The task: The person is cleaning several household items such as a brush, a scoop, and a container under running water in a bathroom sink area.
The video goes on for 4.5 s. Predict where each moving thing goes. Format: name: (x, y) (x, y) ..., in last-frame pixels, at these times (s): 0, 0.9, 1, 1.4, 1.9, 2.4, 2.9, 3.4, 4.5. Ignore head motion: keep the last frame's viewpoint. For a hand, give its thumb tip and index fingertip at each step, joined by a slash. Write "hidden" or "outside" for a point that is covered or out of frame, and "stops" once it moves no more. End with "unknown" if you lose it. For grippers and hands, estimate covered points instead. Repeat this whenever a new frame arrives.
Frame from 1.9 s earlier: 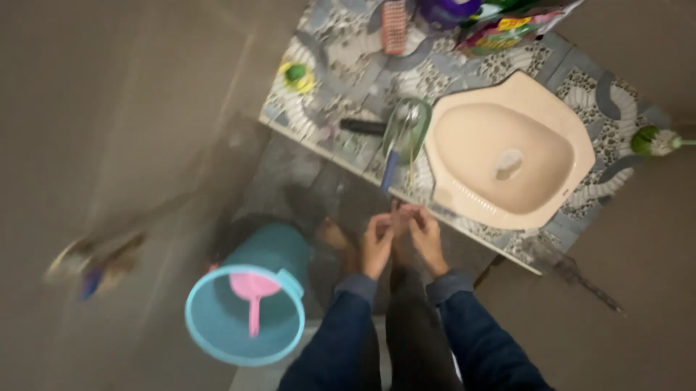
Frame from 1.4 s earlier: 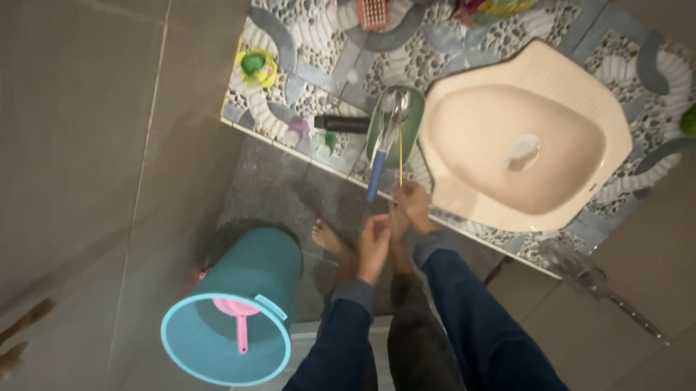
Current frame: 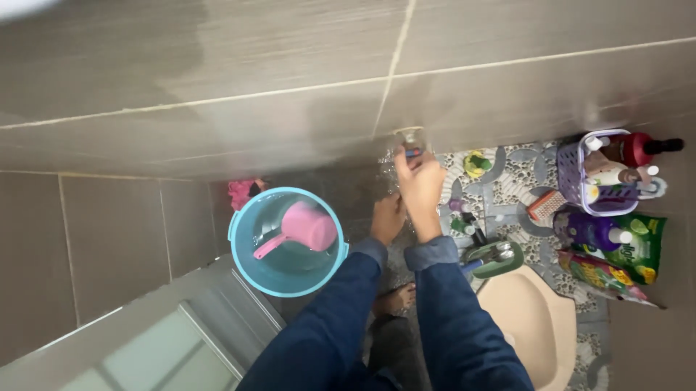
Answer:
left hand: (405, 199)/(405, 198) (403, 168)/(402, 168) (404, 169)/(400, 168) (395, 171)/(396, 162) (412, 170)/(410, 165) (373, 185)/(371, 185) (416, 159)/(412, 158) (398, 172)/(396, 172) (383, 206)/(383, 202)
right hand: (396, 147)/(409, 165) (423, 172)/(413, 176) (413, 176)/(403, 177) (394, 167)/(386, 167) (402, 165)/(393, 164) (399, 162)/(391, 162) (409, 158)/(397, 151) (397, 161)/(393, 160) (433, 152)/(430, 154)

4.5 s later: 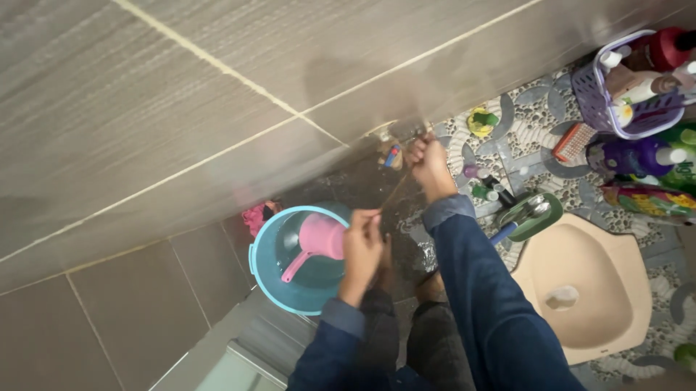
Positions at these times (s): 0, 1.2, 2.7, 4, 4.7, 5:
blue-handled wire whisk: (518, 223) (518, 223) (518, 223) (521, 236) (389, 186) (351, 147)
thin wooden chopstick: (398, 185) (544, 357) hidden hidden hidden hidden
left hand: (376, 217)/(376, 213) (518, 323)/(512, 326) (536, 373)/(531, 375) (485, 261)/(479, 260) (395, 188)/(387, 173) (362, 150)/(352, 136)
right hand: (426, 131)/(422, 136) outside/(576, 384) outside (489, 255)/(497, 259) (389, 196)/(396, 178) (360, 156)/(365, 140)

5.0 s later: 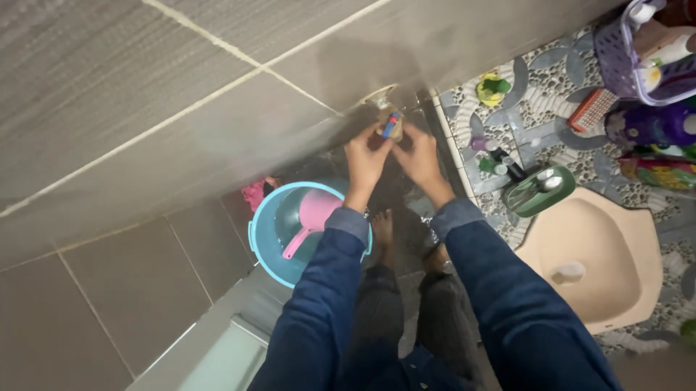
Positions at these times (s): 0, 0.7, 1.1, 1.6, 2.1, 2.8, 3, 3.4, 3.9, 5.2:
blue-handled wire whisk: (385, 135) hidden hidden (388, 153) (404, 177) (389, 150) (384, 140) hidden hidden (404, 136)
left hand: (392, 137)/(382, 122) (417, 121)/(407, 120) (403, 121)/(400, 119) (388, 147)/(388, 165) (400, 142)/(385, 125) (415, 125)/(406, 116) (422, 137)/(415, 126) (403, 122)/(396, 119) (388, 120)/(398, 116) (420, 126)/(411, 135)
right hand: (390, 144)/(395, 126) (388, 142)/(391, 131) (384, 144)/(388, 140) (386, 127)/(384, 124) (392, 168)/(394, 163) (387, 145)/(391, 131) (397, 142)/(392, 134) (384, 145)/(391, 128) (390, 132)/(399, 123) (395, 152)/(405, 133)

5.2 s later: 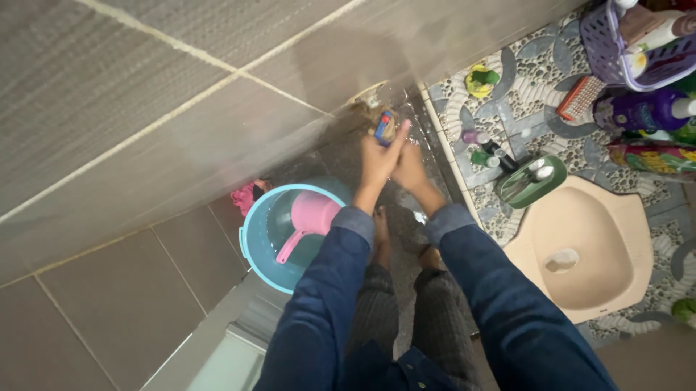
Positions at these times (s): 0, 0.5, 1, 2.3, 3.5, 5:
blue-handled wire whisk: (388, 141) hidden hidden (409, 147) (401, 151) (384, 138)
left hand: (406, 126)/(397, 135) (406, 119)/(393, 132) (413, 124)/(406, 118) (421, 140)/(410, 153) (391, 126)/(397, 130) (397, 137)/(387, 117)
right hand: (382, 152)/(391, 132) (383, 137)/(389, 116) (393, 136)/(397, 128) (407, 128)/(406, 120) (398, 142)/(394, 144) (397, 128)/(393, 127)

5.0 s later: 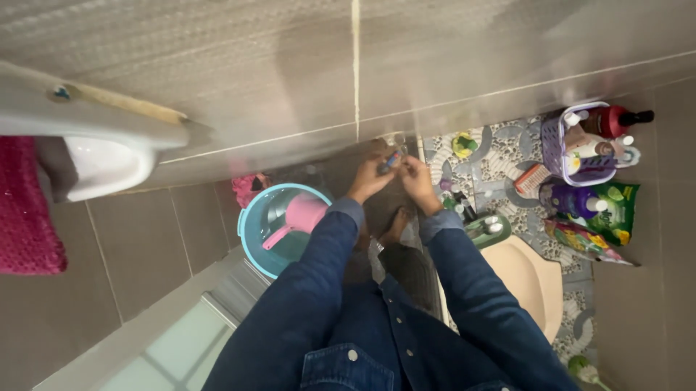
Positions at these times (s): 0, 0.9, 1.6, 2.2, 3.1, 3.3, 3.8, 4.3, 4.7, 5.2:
blue-handled wire whisk: (385, 171) hidden hidden (377, 169) hidden hidden (398, 162) (401, 161) (404, 160) (412, 165)
left hand: (396, 172)/(392, 155) (394, 163)/(394, 160) (402, 155)/(403, 142) (382, 169)/(374, 158) (388, 161)/(389, 156) (394, 160)/(399, 151) (403, 159)/(400, 153) (396, 162)/(398, 148) (398, 163)/(398, 160) (397, 166)/(395, 157)
right hand: (397, 166)/(394, 164) (402, 168)/(405, 163) (399, 166)/(393, 165) (439, 174)/(425, 184) (384, 155)/(388, 149) (392, 161)/(400, 150) (393, 162)/(407, 160) (398, 153)/(402, 148) (400, 161)/(408, 153) (414, 164)/(416, 159)

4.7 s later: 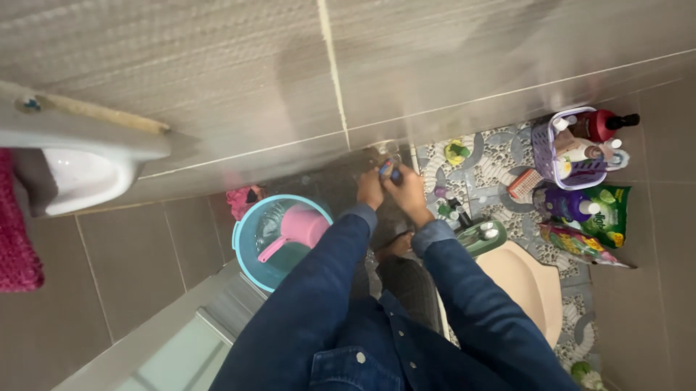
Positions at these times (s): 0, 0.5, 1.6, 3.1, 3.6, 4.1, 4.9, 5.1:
blue-handled wire whisk: (387, 174) (395, 178) (421, 209) (485, 271) (493, 292) (540, 370) outside outside
blue and red tap handle: (385, 166) (385, 166) (380, 178) (399, 171) stops
left hand: (382, 177)/(383, 173) (381, 179)/(380, 171) (382, 179)/(381, 165) (408, 173)/(465, 192) (428, 175)/(486, 198) (508, 243)/(552, 280) (579, 383)/outside (560, 389)/outside
right hand: (383, 176)/(390, 168) (397, 178)/(399, 173) (420, 240)/(413, 235) (492, 324)/(499, 301) (500, 346)/(510, 325) outside outside outside

